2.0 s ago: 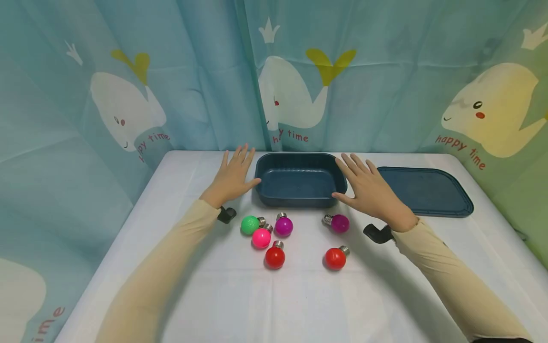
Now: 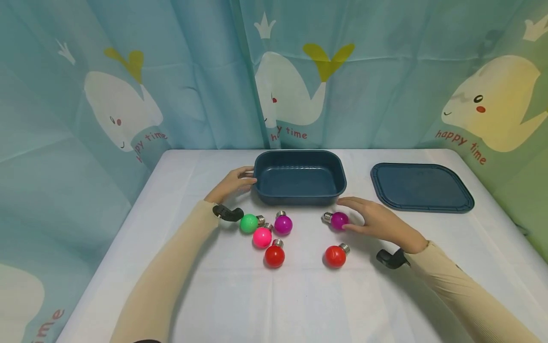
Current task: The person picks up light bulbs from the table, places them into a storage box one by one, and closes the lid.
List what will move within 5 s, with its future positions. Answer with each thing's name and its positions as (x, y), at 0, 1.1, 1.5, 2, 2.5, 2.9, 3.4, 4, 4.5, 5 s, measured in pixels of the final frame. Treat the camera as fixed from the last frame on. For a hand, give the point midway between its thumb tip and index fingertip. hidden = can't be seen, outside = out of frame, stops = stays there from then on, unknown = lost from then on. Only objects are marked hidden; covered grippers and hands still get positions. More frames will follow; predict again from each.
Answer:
purple light bulb: (337, 220) (338, 220) (340, 217) (342, 217) (346, 210) (348, 197) (343, 181) (327, 163) (309, 151) (288, 153)
right hand: (341, 218) (336, 223) (338, 221) (344, 220) (349, 212) (351, 201) (345, 183) (329, 163) (310, 152) (288, 153)

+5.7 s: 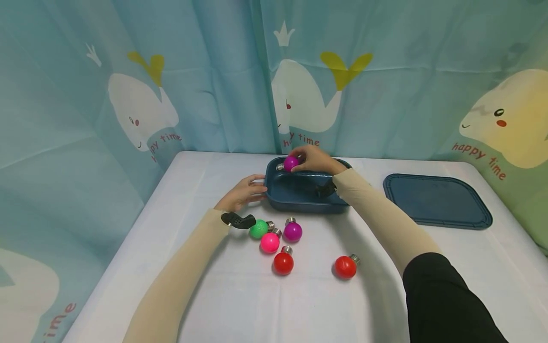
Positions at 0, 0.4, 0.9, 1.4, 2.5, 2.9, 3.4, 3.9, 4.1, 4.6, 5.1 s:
purple light bulb: (289, 165) (288, 169) (287, 174) stops
right hand: (290, 165) (288, 169) (287, 174) (287, 176) (293, 169) (299, 167) (306, 175) (321, 197) (331, 204) (352, 220) (359, 240)

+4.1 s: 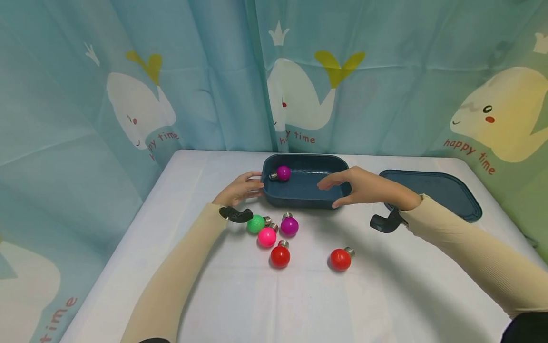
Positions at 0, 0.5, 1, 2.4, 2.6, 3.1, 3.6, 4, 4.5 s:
red light bulb: (342, 258) (342, 258) (342, 258) (342, 258) (342, 258) (339, 255) (338, 253) (337, 249) (338, 245)
right hand: (326, 199) (346, 214) (353, 233) (347, 246) (346, 249) (342, 252) (342, 252) (342, 249) (343, 245)

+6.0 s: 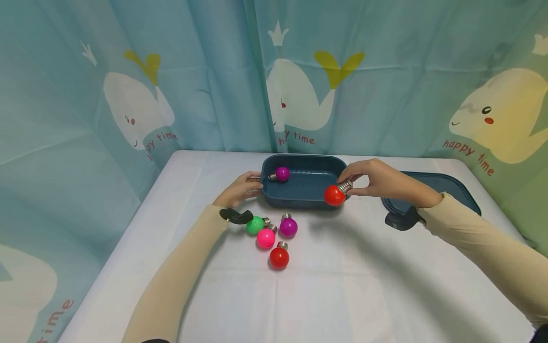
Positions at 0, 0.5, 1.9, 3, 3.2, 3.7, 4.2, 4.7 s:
red light bulb: (337, 194) (324, 173) (306, 161) (300, 171) stops
right hand: (344, 192) (330, 170) (310, 159) (305, 167) (304, 168) (306, 172) stops

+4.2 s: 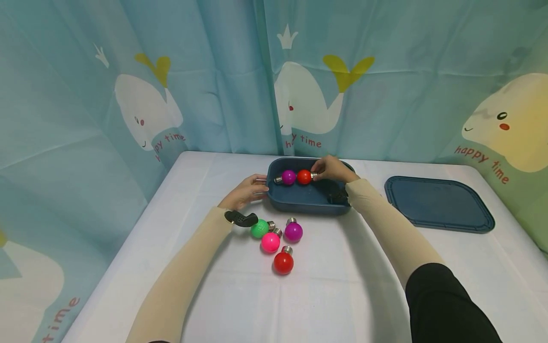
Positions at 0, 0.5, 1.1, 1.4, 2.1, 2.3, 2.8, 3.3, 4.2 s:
right hand: (313, 177) (312, 178) (313, 176) (315, 173) (317, 165) (316, 170) (310, 193) (306, 217) (295, 229)

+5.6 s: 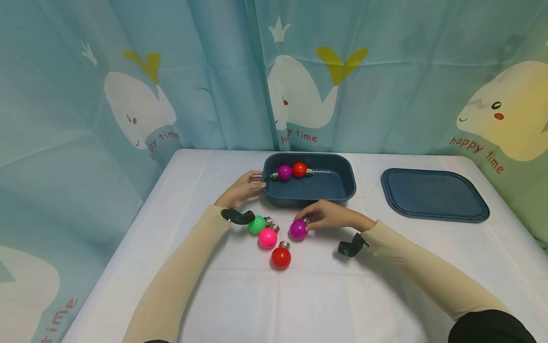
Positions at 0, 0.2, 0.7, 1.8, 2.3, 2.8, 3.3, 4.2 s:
purple light bulb: (299, 229) (302, 231) (307, 234) (307, 236) (310, 233) (318, 224) (325, 208) (312, 174)
right hand: (300, 226) (304, 228) (309, 231) (312, 232) (316, 230) (325, 221) (333, 205) (318, 169)

